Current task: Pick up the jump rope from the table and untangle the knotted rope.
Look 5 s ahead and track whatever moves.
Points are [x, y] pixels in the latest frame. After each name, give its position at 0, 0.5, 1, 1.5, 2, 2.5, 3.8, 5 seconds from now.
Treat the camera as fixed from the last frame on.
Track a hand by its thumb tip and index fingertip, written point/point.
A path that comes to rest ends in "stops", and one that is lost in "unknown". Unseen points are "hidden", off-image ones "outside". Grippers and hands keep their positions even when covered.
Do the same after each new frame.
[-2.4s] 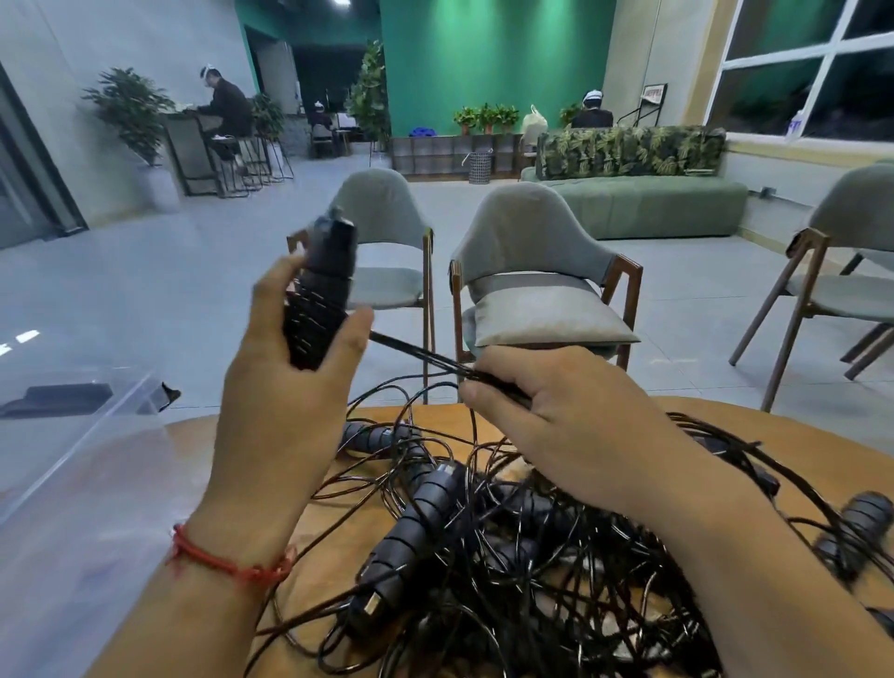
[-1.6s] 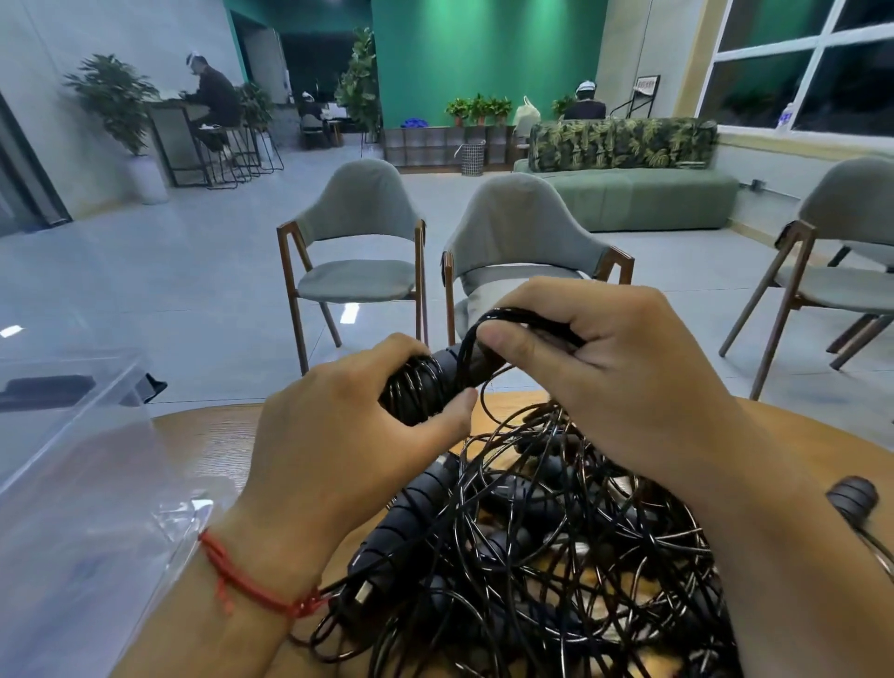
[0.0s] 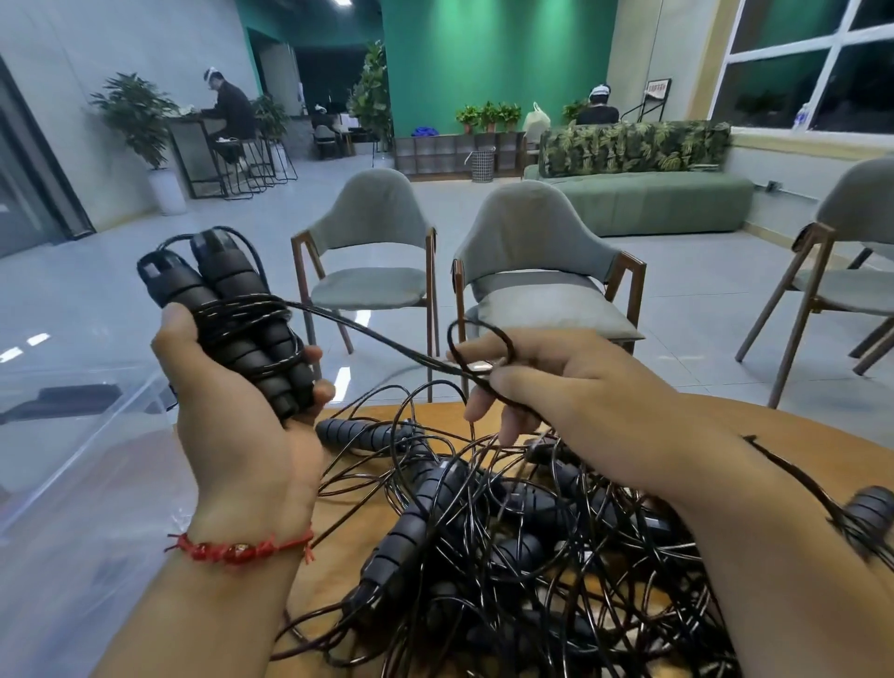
black jump rope with foam handles: [235, 322] [244, 325] [280, 288] [437, 401] [489, 451] [441, 378] [297, 318] [312, 314]
right hand: [494, 364]/[457, 365] [496, 337]/[498, 330] [503, 352]/[517, 364] [572, 251]/[570, 268] [533, 281]/[532, 295] [534, 296]/[530, 284] [397, 412]/[440, 454] [642, 280]/[659, 204]

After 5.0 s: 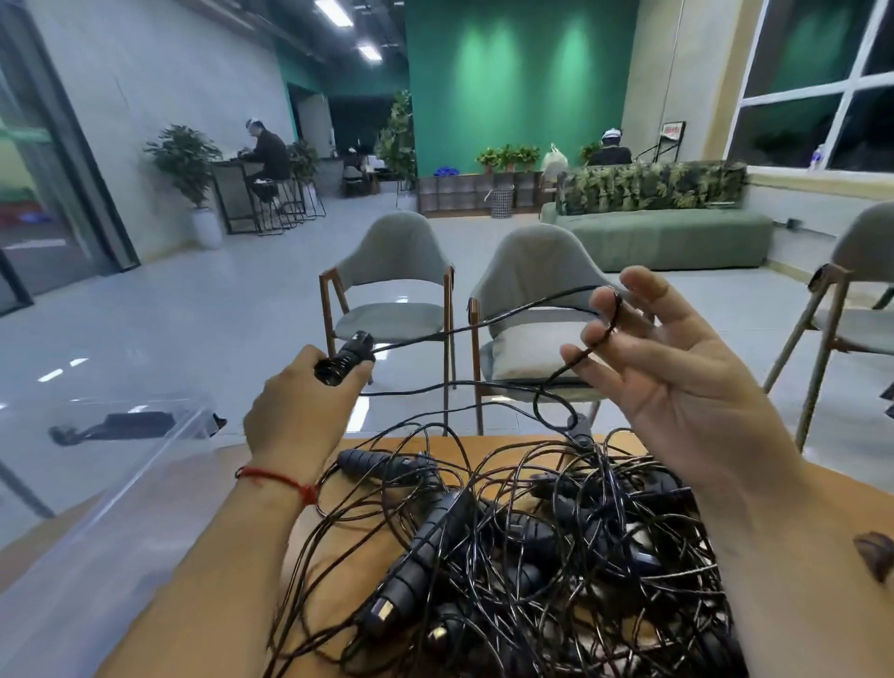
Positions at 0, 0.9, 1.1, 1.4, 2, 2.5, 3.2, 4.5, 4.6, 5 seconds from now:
black jump rope with foam handles: [342, 362] [343, 325] [367, 343] [397, 324] [412, 329] [460, 333] [513, 427] [365, 355] [377, 359] [379, 372]
left hand: [367, 357]/[334, 371] [362, 327]/[328, 335] [383, 349]/[352, 345] [414, 329]/[378, 319] [430, 336]/[389, 321] [478, 352]/[443, 319] [538, 470]/[514, 394] [355, 336]/[358, 334] [368, 338]/[371, 338] [386, 366]/[384, 346]
right hand: [611, 342]/[622, 282] [695, 291]/[660, 268] [640, 315]/[621, 282] [484, 386]/[475, 338] [499, 392]/[508, 335] [511, 373]/[522, 402] [524, 354]/[535, 391] [477, 402]/[488, 443] [470, 407]/[485, 451] [465, 404]/[477, 432]

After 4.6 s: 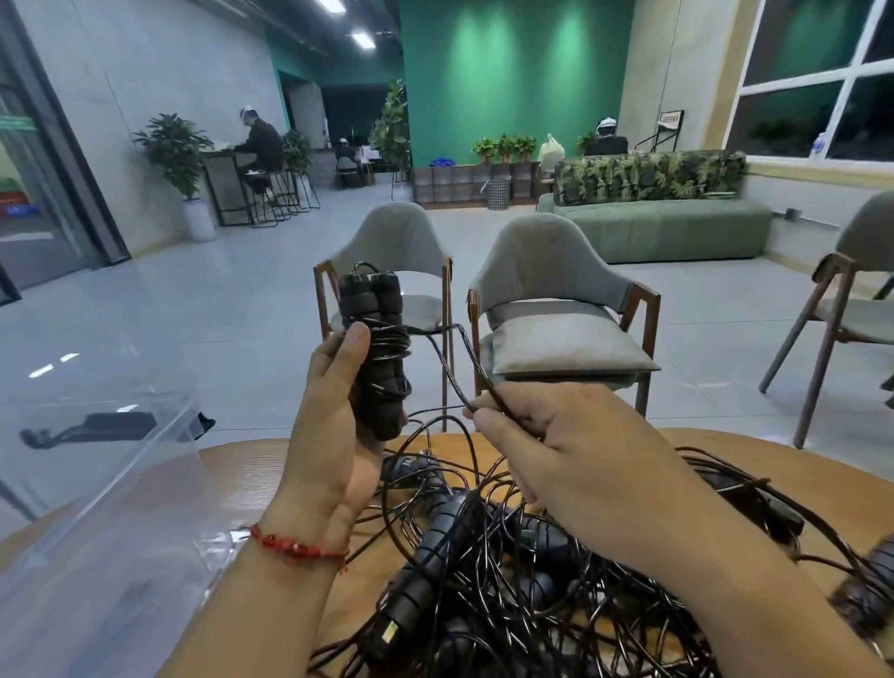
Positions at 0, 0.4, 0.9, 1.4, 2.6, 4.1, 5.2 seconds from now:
black jump rope with foam handles: [377, 352] [376, 368] [360, 375] [394, 361] [368, 385] [459, 363] hidden
left hand: [367, 329]/[370, 329] [387, 361]/[385, 338] [379, 333]/[347, 345] [412, 362]/[400, 341] [361, 335]/[374, 354] [389, 341]/[436, 342] outside
right hand: [484, 406]/[500, 455] [478, 403]/[490, 434] [412, 484]/[419, 464] [446, 432]/[445, 424] [390, 479]/[382, 467] [476, 383]/[493, 343] outside

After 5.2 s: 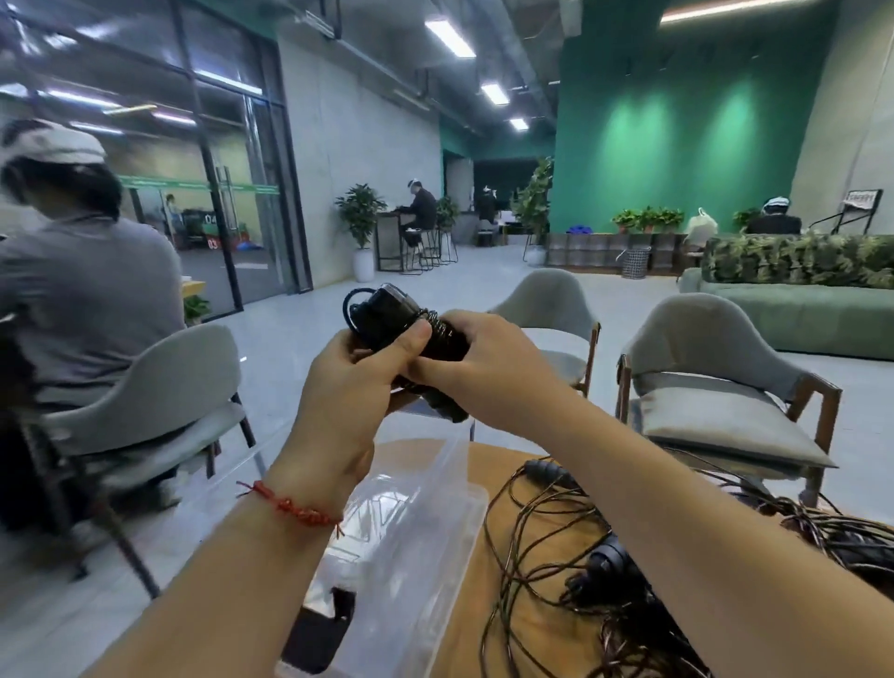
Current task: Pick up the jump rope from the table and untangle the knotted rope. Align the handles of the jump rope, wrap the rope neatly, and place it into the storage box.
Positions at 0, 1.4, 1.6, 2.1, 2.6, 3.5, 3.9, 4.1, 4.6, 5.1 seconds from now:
black jump rope with foam handles: [416, 343] [427, 497] [429, 499] [400, 523] [360, 531] [343, 521] stops
left hand: [420, 329]/[407, 329] [309, 433]/[313, 410] [311, 432]/[314, 409] [313, 441]/[319, 410] [351, 441]/[369, 420] [598, 503]/[606, 488] [647, 598]/[645, 600] [661, 659]/[650, 650] [683, 597]/[666, 577] [735, 516]/[713, 525]
right hand: [405, 360]/[430, 359] [387, 459]/[390, 444] [389, 450]/[400, 451] [421, 418]/[424, 418] [458, 391]/[450, 388] [718, 450]/[682, 446] [790, 598]/[776, 602] [791, 671]/[787, 677] [792, 631]/[786, 637] [755, 475]/[739, 469]

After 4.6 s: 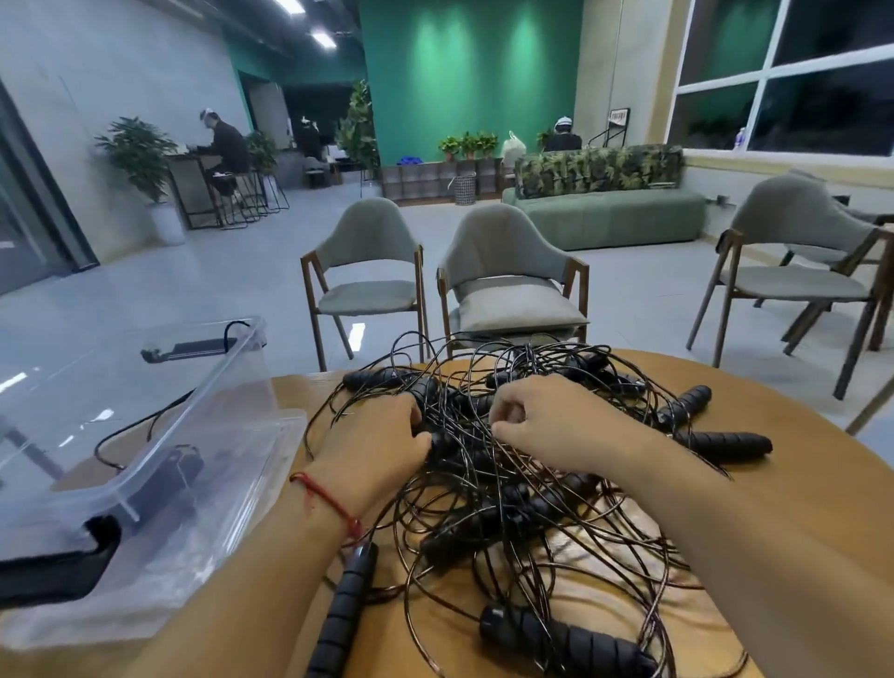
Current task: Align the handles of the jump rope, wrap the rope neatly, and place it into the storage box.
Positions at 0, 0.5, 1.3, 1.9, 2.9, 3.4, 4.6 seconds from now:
black jump rope with foam handles: hidden [489, 346] [452, 304] [518, 270] [429, 279] [397, 298] [488, 306]
left hand: [432, 428]/[424, 420] [481, 363]/[469, 375] [409, 267]/[425, 280] [495, 337]/[513, 309] [445, 277]/[470, 294] [333, 238]/[361, 251] [370, 273]/[335, 239]
right hand: [493, 421]/[492, 427] [491, 329]/[483, 328] [462, 310]/[467, 315] [485, 217]/[498, 236] [393, 256]/[398, 247] [501, 369]/[480, 326] [524, 314]/[514, 320]

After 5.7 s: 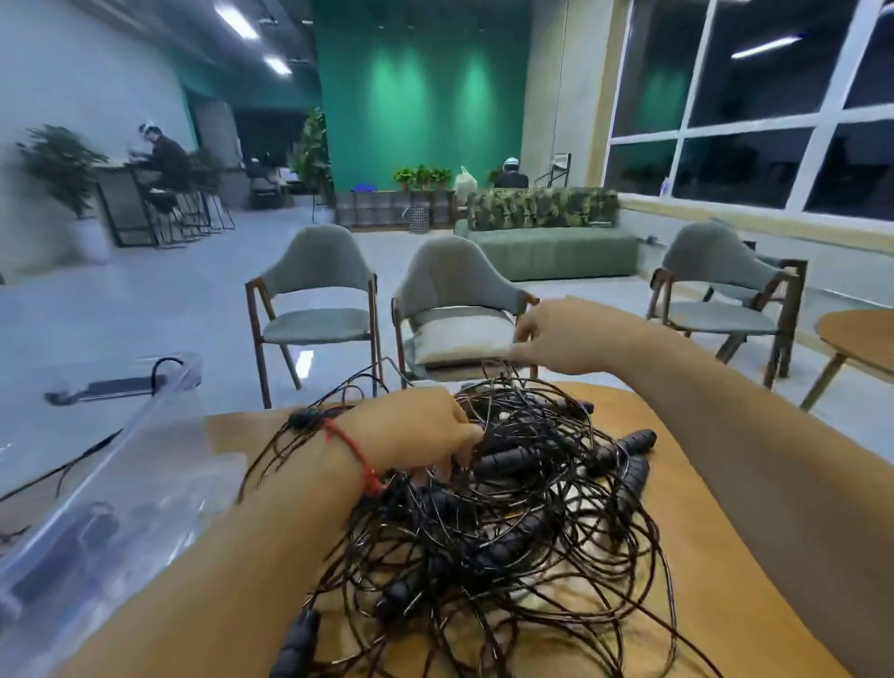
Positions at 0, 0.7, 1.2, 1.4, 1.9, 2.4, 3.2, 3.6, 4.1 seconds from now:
black jump rope with foam handles: [506, 380] [548, 362] [529, 337] [520, 342] [528, 378] [489, 317] [421, 321] [430, 375] [268, 293]
left hand: [483, 425]/[462, 462] [495, 332]/[473, 317] [432, 362]/[430, 384] [376, 406]/[374, 415] [503, 252]/[489, 269] [461, 192]/[470, 243] [424, 118]/[423, 217] [510, 150]/[505, 186] outside/[271, 72]
right hand: [505, 348]/[527, 360] [523, 184]/[523, 215] outside outside outside/[426, 54] [511, 108]/[509, 149] [474, 216]/[467, 219] unknown

